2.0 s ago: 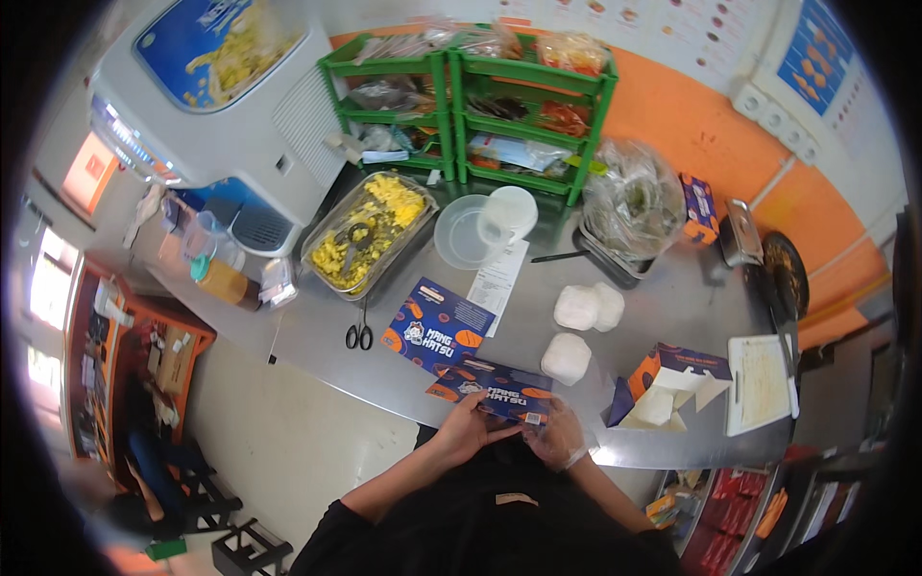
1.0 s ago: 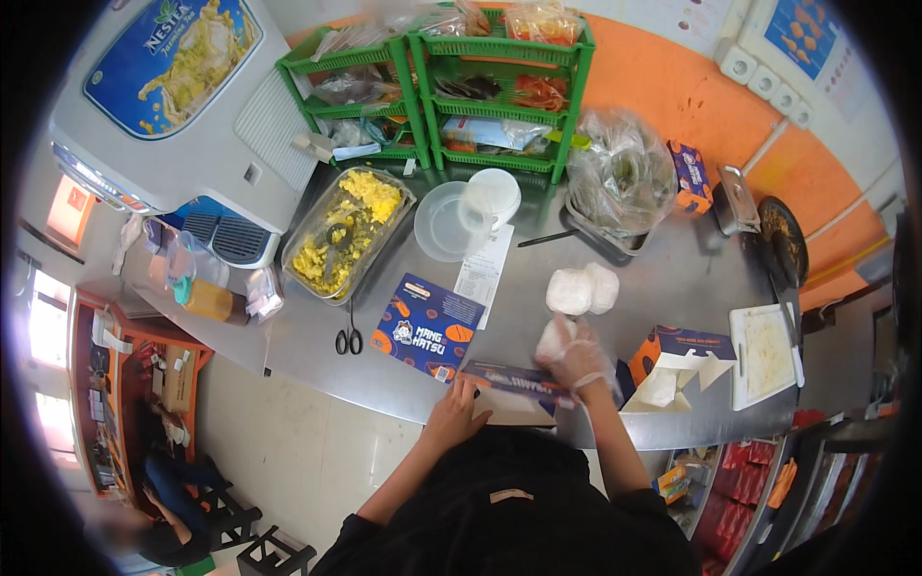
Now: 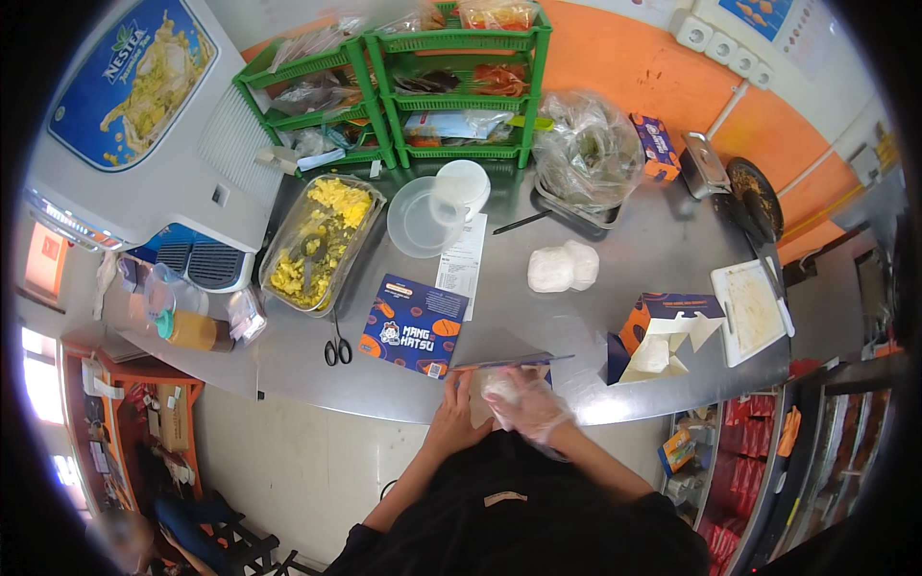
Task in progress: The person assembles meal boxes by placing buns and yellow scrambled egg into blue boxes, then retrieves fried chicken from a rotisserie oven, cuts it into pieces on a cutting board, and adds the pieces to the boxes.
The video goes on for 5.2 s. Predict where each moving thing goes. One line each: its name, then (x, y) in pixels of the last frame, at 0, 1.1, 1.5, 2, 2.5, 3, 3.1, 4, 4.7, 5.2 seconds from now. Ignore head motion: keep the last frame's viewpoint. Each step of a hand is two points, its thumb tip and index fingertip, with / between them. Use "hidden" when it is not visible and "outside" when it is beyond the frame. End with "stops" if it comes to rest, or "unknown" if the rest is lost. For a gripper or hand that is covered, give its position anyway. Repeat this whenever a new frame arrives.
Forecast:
blue Mang Katsu meal box: (507, 377) (634, 302) stops
blue Mang Katsu meal box: (415, 325) (415, 325) (415, 325) (417, 330) (421, 344) (485, 388) (489, 385) (484, 342) (433, 363) (366, 348)
white wrapped bun: (503, 395) (636, 312) stops
white wrapped bun: (550, 269) (542, 288) (527, 394) (523, 393) (514, 408) (505, 421) (518, 427) (526, 406) (446, 376) hidden
left hand: (497, 419)/(467, 369) (543, 310)/(539, 261) (520, 419)/(504, 351) (410, 376)/(412, 342) (415, 385)/(425, 363) (452, 395)/(462, 378) (452, 379)/(461, 369) (488, 393)/(470, 343) (401, 397)/(401, 354) (344, 381)/(334, 356)
right hand: (489, 400)/(504, 367) (618, 311)/(629, 293) (534, 369)/(524, 364) (536, 363)/(516, 366) (525, 380)/(505, 382) (501, 387)/(498, 384) (505, 399)/(504, 392) (520, 374)/(505, 380) (562, 383)/(533, 368) (640, 136)/(657, 139)

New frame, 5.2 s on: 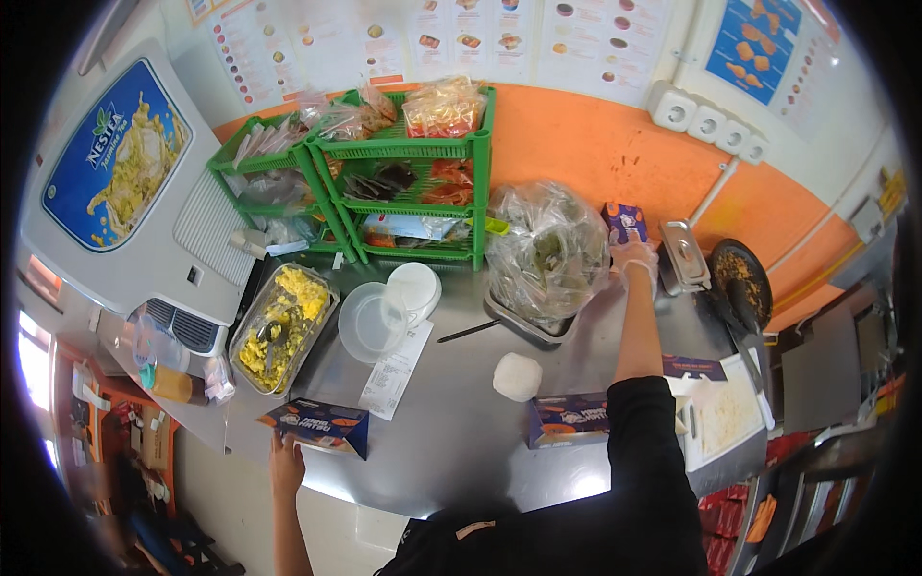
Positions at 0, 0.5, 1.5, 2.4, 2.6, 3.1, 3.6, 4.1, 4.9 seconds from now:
closed blue and orange meal box: (624, 228) (631, 235) (628, 291) (482, 475) (485, 475) (465, 473) (456, 459) (452, 474) (442, 506)
left hand: (299, 451)/(292, 427) (394, 487)/(383, 462) (436, 499)/(442, 474) (474, 502)/(442, 440) (470, 504)/(453, 442) (449, 491)/(460, 438) (463, 498)/(435, 434) (455, 492)/(444, 443) (440, 524)/(444, 477)
right hand: (616, 233)/(637, 233) (620, 258)/(637, 227) (649, 286)/(641, 275) (489, 505)/(501, 475) (490, 498)/(494, 487) (459, 493)/(500, 452) (460, 491)/(511, 449) (467, 496)/(463, 480) (442, 534)/(455, 518)

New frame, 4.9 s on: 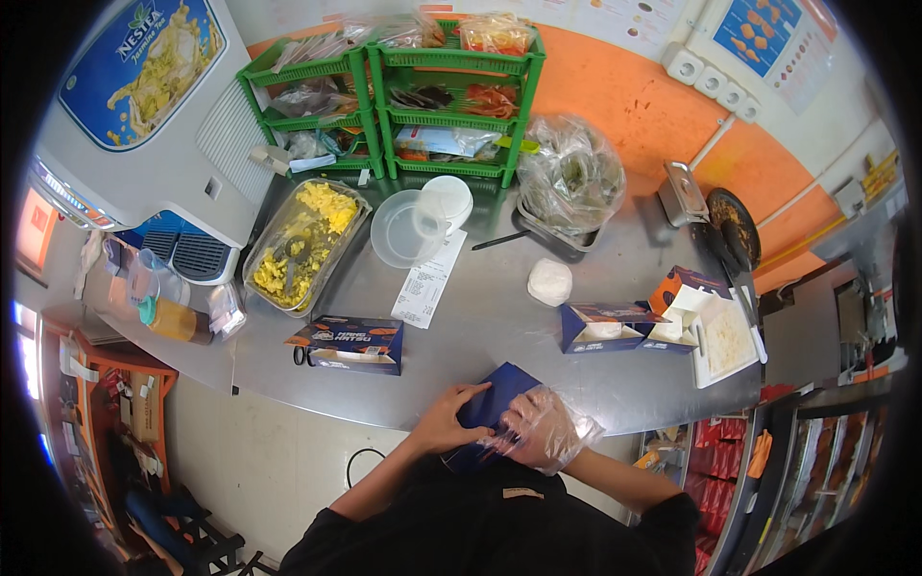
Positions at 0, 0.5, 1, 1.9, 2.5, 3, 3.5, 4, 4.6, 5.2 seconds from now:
closed blue and orange meal box: (491, 412) (498, 409) (494, 401) (492, 411) (502, 397) (516, 401) (510, 412) (518, 416) (521, 419) (536, 413)
left hand: (489, 435)/(488, 383) (499, 436)/(494, 385) (489, 419)/(480, 373) (500, 410)/(501, 363) (509, 411)/(506, 350) (502, 430)/(512, 366) (507, 423)/(504, 362) (495, 435)/(496, 380) (506, 446)/(503, 383) (516, 448)/(517, 371)
right hand: (496, 442)/(508, 421) (503, 443)/(522, 425) (518, 423)/(512, 404) (528, 422)/(514, 406) (534, 417)/(526, 404) (550, 419)/(538, 408) (552, 418)/(540, 408) (530, 454)/(504, 429) (529, 451)/(519, 436) (547, 454)/(536, 443)

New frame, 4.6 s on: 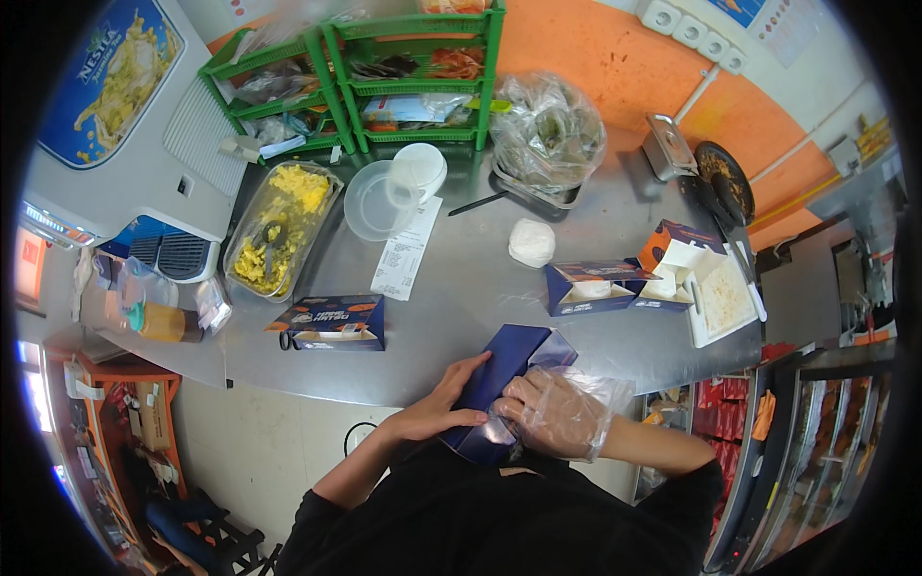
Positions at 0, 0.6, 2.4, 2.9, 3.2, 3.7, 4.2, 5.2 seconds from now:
closed blue and orange meal box: (504, 389) (520, 382) (556, 429) (582, 556) outside outside outside hidden
left hand: (489, 419)/(486, 352) (501, 421)/(498, 339) (536, 469)/(551, 396) (579, 549)/(571, 553) (590, 575)/(593, 566) outside outside outside
right hand: (515, 423)/(503, 408) (534, 426)/(521, 414) (553, 459)/(542, 447) (563, 571)/(555, 549) outside outside outside outside

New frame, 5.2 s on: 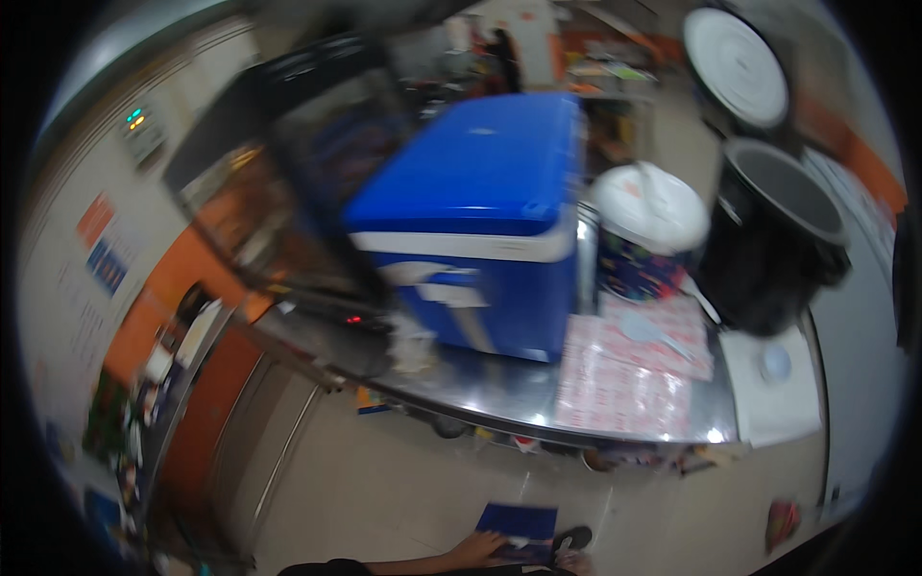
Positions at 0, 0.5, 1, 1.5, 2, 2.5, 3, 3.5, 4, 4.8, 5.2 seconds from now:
blue Mang Katsu meal box: (516, 531) (275, 537) (184, 489) (150, 466) (150, 461) (161, 456) (162, 453) (164, 450) stops
white wrapped bun: (153, 417) (153, 417) (153, 417) (153, 417) (153, 417) (153, 417) (160, 418) (126, 435) (153, 455) (148, 450) (146, 448)
left hand: (499, 558)/(508, 542) (308, 557)/(305, 552) (206, 502)/(207, 500) (148, 479)/(150, 479) (154, 471)/(148, 462) (161, 470)/(160, 468) (160, 466)/(158, 461) (161, 466)/(159, 458) (164, 465)/(163, 462) (126, 463)/(132, 461) (117, 454)/(119, 449)
right hand: (554, 556)/(556, 557) (302, 523)/(300, 529) (191, 485)/(193, 484) (159, 490)/(160, 487) (157, 467)/(155, 470) (144, 413)/(144, 403) (157, 420)/(161, 412) (124, 431)/(131, 439) (154, 463)/(160, 461) (126, 408)/(128, 406) (116, 410)/(119, 412)

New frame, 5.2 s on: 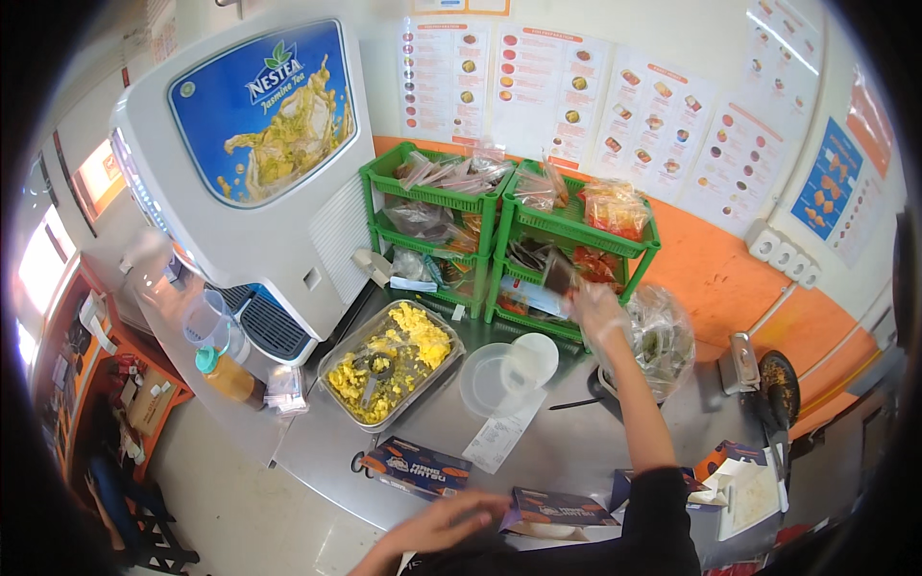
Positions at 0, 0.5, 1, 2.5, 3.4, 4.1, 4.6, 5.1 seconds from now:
blue Mang Katsu meal box: (419, 469) (419, 469) (419, 469) (439, 472) (381, 440) (424, 465) (425, 466) (445, 465)
dark sauce packet: (559, 275) (570, 551) hidden hidden hidden hidden hidden hidden
dark sauce packet: hidden (565, 265) (520, 243) hidden hidden hidden hidden hidden
clear pinkish condiment packets: hidden hidden hidden (491, 174) (490, 484) hidden hidden hidden
left hand: (489, 522)/(507, 500) (572, 267)/(571, 259) (553, 238)/(554, 225) (425, 497)/(425, 484) (466, 495)/(468, 478) (418, 498)/(415, 489) (426, 498)/(423, 483) (473, 545)/(494, 527)
right hand: (575, 298)/(573, 304) (563, 557)/(568, 558) (551, 532)/(548, 528) (495, 175)/(505, 182) (504, 481)/(502, 475) (566, 516)/(570, 510) (540, 544)/(544, 540) (660, 360)/(662, 361)

